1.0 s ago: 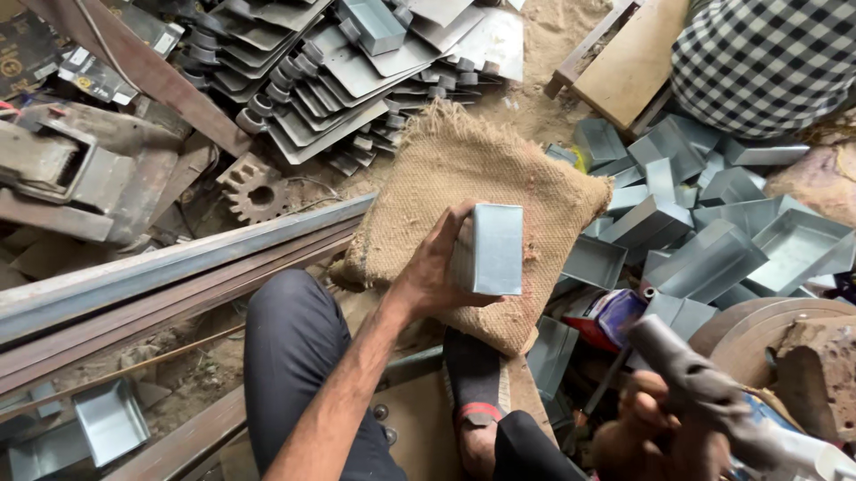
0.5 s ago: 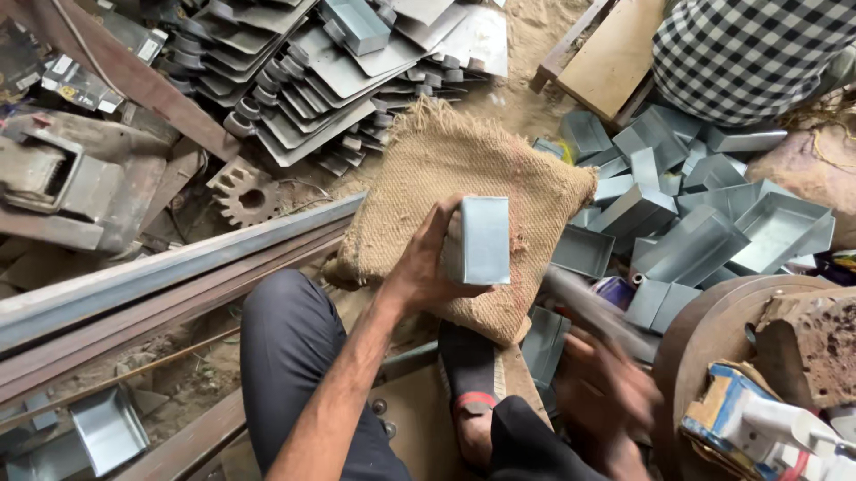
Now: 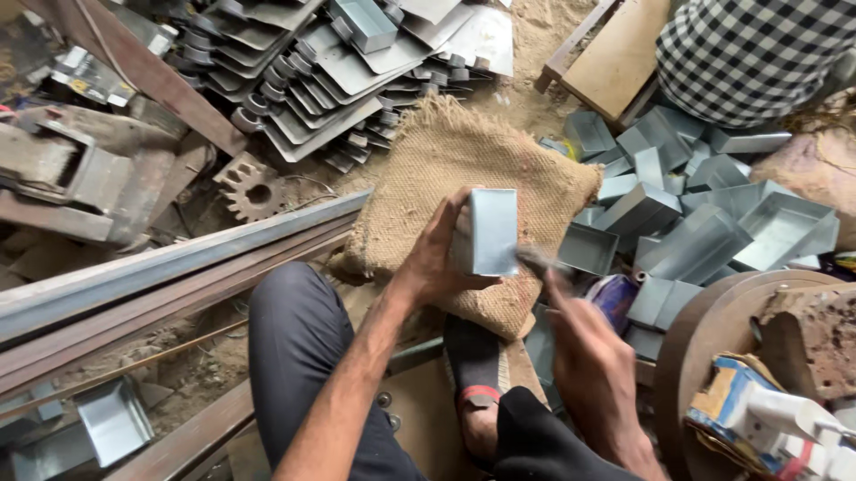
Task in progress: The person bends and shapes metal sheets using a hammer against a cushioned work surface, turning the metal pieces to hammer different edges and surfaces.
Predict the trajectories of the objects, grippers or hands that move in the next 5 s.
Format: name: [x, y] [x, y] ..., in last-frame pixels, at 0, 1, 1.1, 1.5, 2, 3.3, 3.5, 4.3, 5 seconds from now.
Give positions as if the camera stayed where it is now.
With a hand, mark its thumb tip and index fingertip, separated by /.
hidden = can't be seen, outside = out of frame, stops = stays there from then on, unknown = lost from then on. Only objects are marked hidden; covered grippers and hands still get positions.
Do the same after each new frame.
rectangular sheet metal box: [490, 232] [479, 241] [475, 223] [480, 209] [479, 202] [482, 256] [482, 238] [431, 232] [438, 248]
ball-peen hammer: [551, 281] [547, 278] [553, 265] [538, 222] [492, 221] [557, 276] [557, 269] [570, 277] [555, 313]
left hand: [498, 283]/[465, 188] [498, 227]/[477, 198] [488, 202]/[477, 188] [491, 179]/[476, 177] [492, 166]/[475, 167] [508, 318]/[442, 210] [509, 286]/[449, 189] [456, 268]/[459, 180] [464, 282]/[468, 216]
right hand: [560, 324]/[557, 270] [547, 305]/[539, 278] [548, 292]/[557, 257] [541, 254]/[548, 214] [507, 265]/[496, 224] [547, 287]/[516, 287] [542, 282]/[518, 280] [564, 293]/[568, 275] [550, 331]/[551, 315]

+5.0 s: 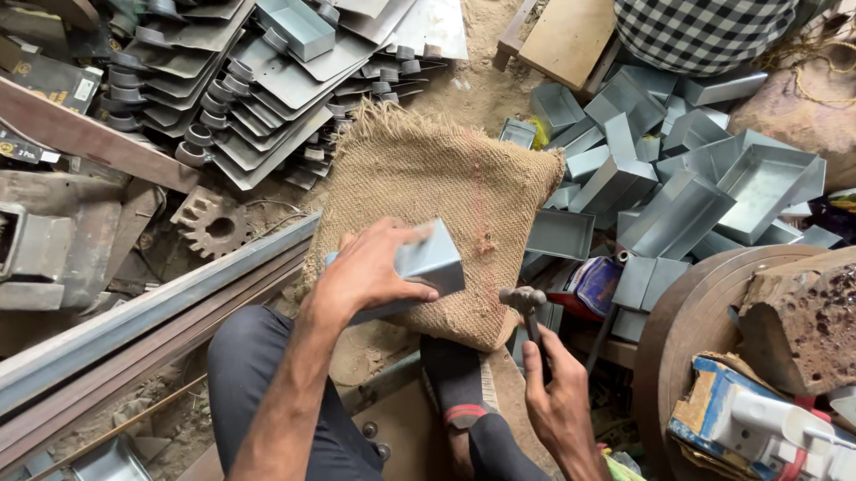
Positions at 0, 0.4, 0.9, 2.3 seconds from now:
rectangular sheet metal box: [399, 271] [383, 252] stops
ball-peen hammer: [531, 321] [516, 297] [535, 240] [470, 247]
left hand: [429, 304]/[426, 230] [465, 273]/[410, 225] [468, 255]/[411, 227] [469, 253]/[411, 217]
right hand: [527, 343]/[528, 323] [521, 325]/[530, 276] [535, 281]/[547, 238] [486, 288]/[478, 242]

